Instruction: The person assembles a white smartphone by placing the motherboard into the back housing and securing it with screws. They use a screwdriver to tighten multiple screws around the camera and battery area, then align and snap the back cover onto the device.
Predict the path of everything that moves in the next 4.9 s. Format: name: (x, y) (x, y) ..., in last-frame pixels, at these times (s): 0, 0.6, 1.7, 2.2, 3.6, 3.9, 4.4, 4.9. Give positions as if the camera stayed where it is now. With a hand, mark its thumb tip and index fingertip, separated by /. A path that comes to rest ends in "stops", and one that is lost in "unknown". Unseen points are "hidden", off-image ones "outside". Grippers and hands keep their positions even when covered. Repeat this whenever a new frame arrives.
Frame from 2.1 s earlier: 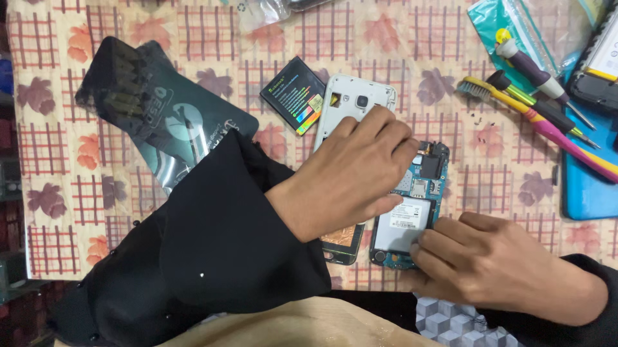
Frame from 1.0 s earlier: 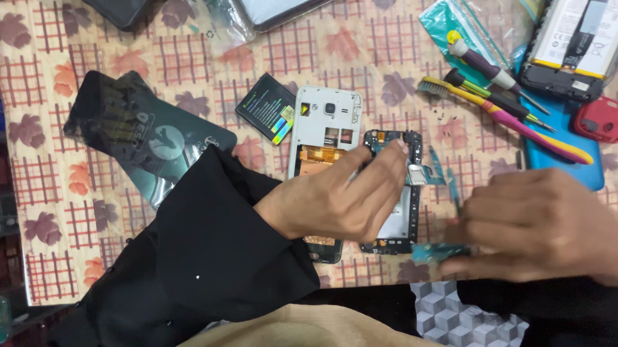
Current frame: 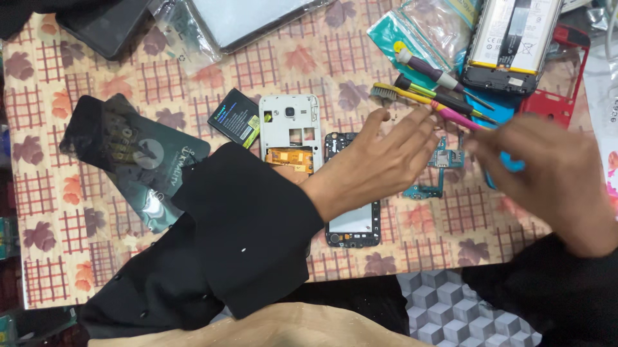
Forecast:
blue phone motherboard: (445, 155) (445, 155) (445, 155) (445, 155) (445, 155) (445, 155) (445, 155) (425, 140)
yellow and pink toothbrush: (452, 115) (434, 115) (398, 161) (435, 141) (433, 179) (498, 71) (463, 86) (434, 106)
left hand: (417, 156)/(432, 128) (350, 238)/(342, 166) (347, 237)/(321, 138) (348, 234)/(320, 139) (345, 203)/(320, 129) (345, 223)/(323, 141) (342, 191)/(323, 128) (337, 184)/(322, 126)
right hand: (464, 146)/(476, 146) (434, 137)/(456, 116) (415, 160)/(407, 164) (449, 140)/(443, 133) (480, 196)/(461, 183) (504, 118)/(504, 105) (460, 168)/(458, 136) (451, 163)/(447, 138)

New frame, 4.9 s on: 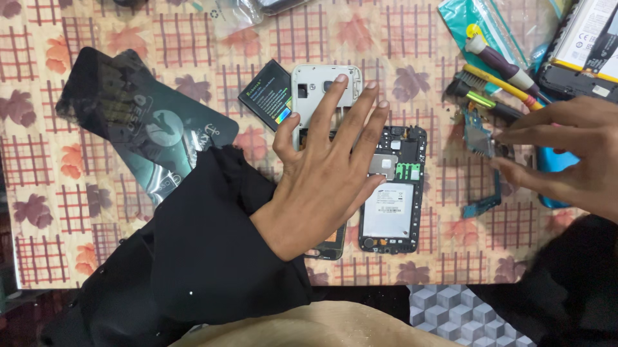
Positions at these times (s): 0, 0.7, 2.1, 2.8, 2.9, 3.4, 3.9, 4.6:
blue phone motherboard: (480, 138) (412, 167) (399, 160) stops
blue L-shaped circuit board: (485, 204) (485, 204) (485, 204) (485, 204) (485, 204) (477, 216) (431, 262) (403, 255)
left hand: (380, 180)/(377, 113) (384, 169)/(382, 111) (373, 151)/(380, 128) (386, 176)/(376, 128) (385, 178)/(375, 128) (388, 176)/(377, 126) stops
right hand: (505, 168)/(506, 140) (444, 194)/(432, 180) (433, 187)/(412, 176) (447, 197)/(434, 182) (502, 175)/(480, 156) (488, 222)/(480, 206) (461, 281)/(446, 256) (446, 274)/(427, 249)

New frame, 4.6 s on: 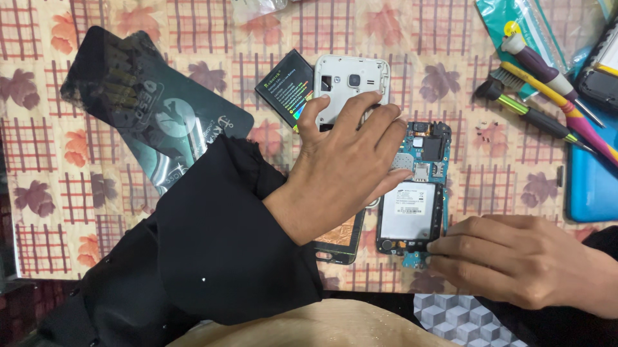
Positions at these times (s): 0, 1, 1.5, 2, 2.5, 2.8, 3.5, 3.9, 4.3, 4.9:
blue L-shaped circuit board: (418, 258) (412, 251) (411, 251) (408, 250) (407, 249) (406, 250) (408, 250) (421, 251) (410, 250) (414, 251)
left hand: (406, 174)/(397, 127) (407, 173)/(396, 129) (408, 175)/(396, 129) (408, 176)/(396, 128) (407, 174)/(395, 128) (410, 176)/(396, 129) (398, 240)/(397, 248) (407, 236)/(398, 241) (398, 244)/(402, 242) (405, 252)/(408, 236)
right hand: (458, 279)/(441, 253) (448, 270)/(438, 249) (452, 275)/(437, 250) (453, 275)/(435, 251) (451, 273)/(437, 254) (452, 272)/(438, 254) (455, 271)/(440, 253) (458, 273)/(445, 256) (453, 269)/(441, 253) (448, 267)/(431, 249)

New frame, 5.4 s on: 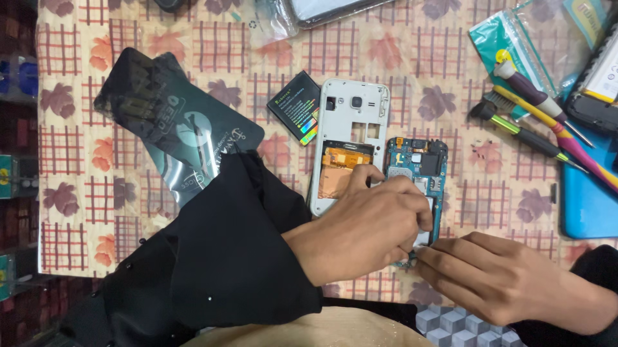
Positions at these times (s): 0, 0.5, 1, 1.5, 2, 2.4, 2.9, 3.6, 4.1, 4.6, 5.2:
blue L-shaped circuit board: (408, 262) (403, 261) (405, 257) (406, 260) (411, 259) (417, 258) (415, 258) (416, 258) (426, 256) (420, 256) (416, 255)
left hand: (401, 261)/(400, 251) (400, 253)/(398, 250) (399, 253)/(394, 251) (399, 250)/(395, 246) (393, 252)/(393, 246) (395, 262)/(389, 252) (400, 254)/(395, 249) (395, 257)/(390, 253) (384, 251)/(390, 254) (391, 249)/(383, 245) (402, 245)/(393, 238)
right hand: (445, 279)/(421, 258) (439, 279)/(419, 259) (442, 275)/(417, 255) (438, 278)/(426, 259) (440, 278)/(424, 258) (457, 228)/(450, 207) (464, 238)/(444, 220) (463, 237)/(444, 219) (460, 238)/(446, 218) (456, 240)/(446, 218) (463, 236)/(456, 220)

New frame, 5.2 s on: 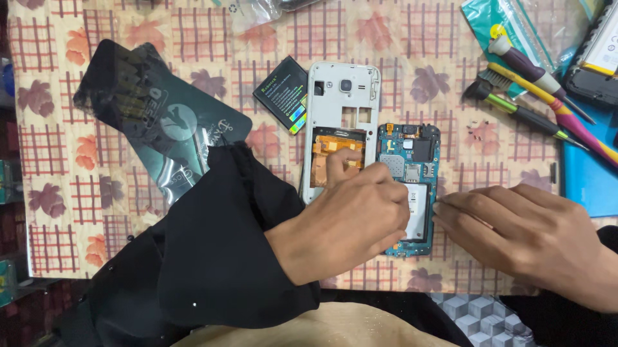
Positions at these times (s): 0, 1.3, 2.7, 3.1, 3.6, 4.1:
white phone housing frame: (341, 133) (360, 134) (388, 159) (408, 193) (415, 199) (426, 218)
left hand: (402, 239)/(392, 233) (354, 219)/(352, 185) (384, 248)/(364, 218) (394, 273)/(385, 237) (385, 249)/(414, 161) (404, 217)/(423, 141)
right hand: (464, 229)/(457, 213) (488, 167)/(489, 163) (441, 182)/(439, 139) (488, 156)/(496, 122) (463, 172)/(451, 159) (495, 165)/(503, 120)

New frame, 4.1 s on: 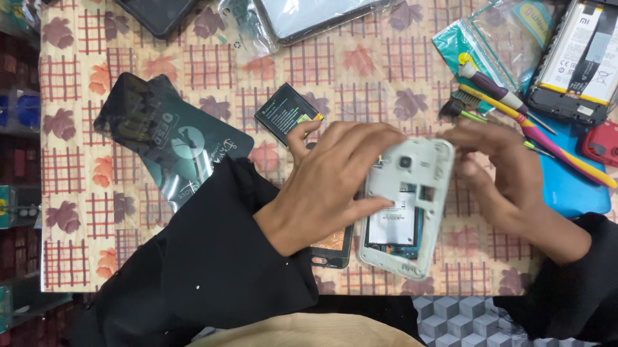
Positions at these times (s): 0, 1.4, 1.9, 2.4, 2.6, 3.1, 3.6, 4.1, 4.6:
white phone housing frame: (406, 207) (422, 237) (420, 229) (411, 214) (407, 210) (400, 204) (399, 203) (400, 201) (399, 197)
left hand: (388, 213)/(396, 140) (406, 242)/(422, 180) (400, 241)/(412, 177) (394, 219)/(398, 153) (393, 211)/(400, 148) (392, 202)/(396, 129) (392, 199)/(394, 148) (410, 253)/(394, 142) (401, 266)/(388, 142)
right hand: (461, 160)/(461, 120) (447, 199)/(442, 141) (447, 200)/(453, 139) (470, 147)/(473, 118) (455, 155)/(458, 141) (427, 188)/(429, 171) (427, 189)/(431, 169) (426, 206)/(430, 179) (491, 146)/(500, 115)

